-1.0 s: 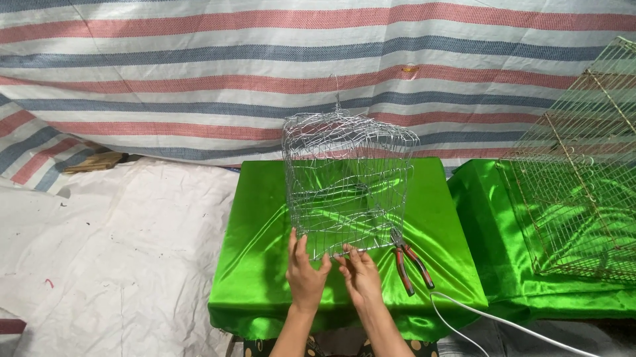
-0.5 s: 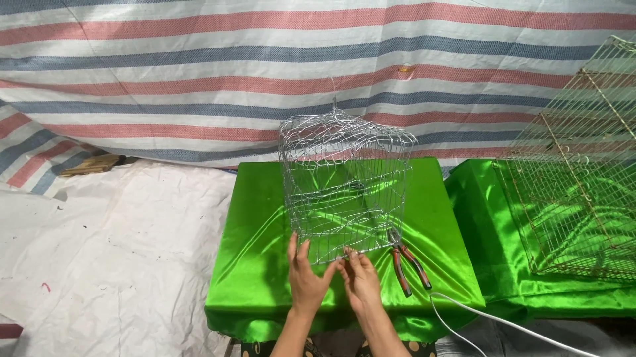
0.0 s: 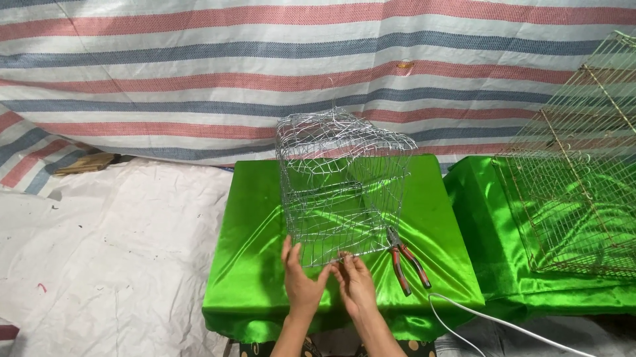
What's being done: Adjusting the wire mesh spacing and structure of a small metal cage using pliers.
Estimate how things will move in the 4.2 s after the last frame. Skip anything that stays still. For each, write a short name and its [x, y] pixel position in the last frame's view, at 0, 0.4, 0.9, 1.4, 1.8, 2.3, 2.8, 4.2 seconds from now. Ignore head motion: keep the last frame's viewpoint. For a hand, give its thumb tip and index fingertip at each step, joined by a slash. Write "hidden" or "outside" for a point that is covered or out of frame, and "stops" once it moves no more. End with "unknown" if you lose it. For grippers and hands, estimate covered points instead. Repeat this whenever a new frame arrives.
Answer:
left hand: [332, 265]/[298, 244] [294, 263]/[318, 261] [319, 272]/[322, 264] [320, 270]/[322, 266] [320, 270]/[326, 262] [322, 272]/[326, 264] [322, 271]/[329, 264] [321, 269]/[329, 259]
right hand: [348, 259]/[344, 257] [347, 263]/[344, 261] [341, 269]/[335, 268] [338, 269]/[337, 274] [339, 268]/[335, 270] [338, 267]/[333, 268] [340, 269]/[338, 270] [397, 259]/[401, 265]

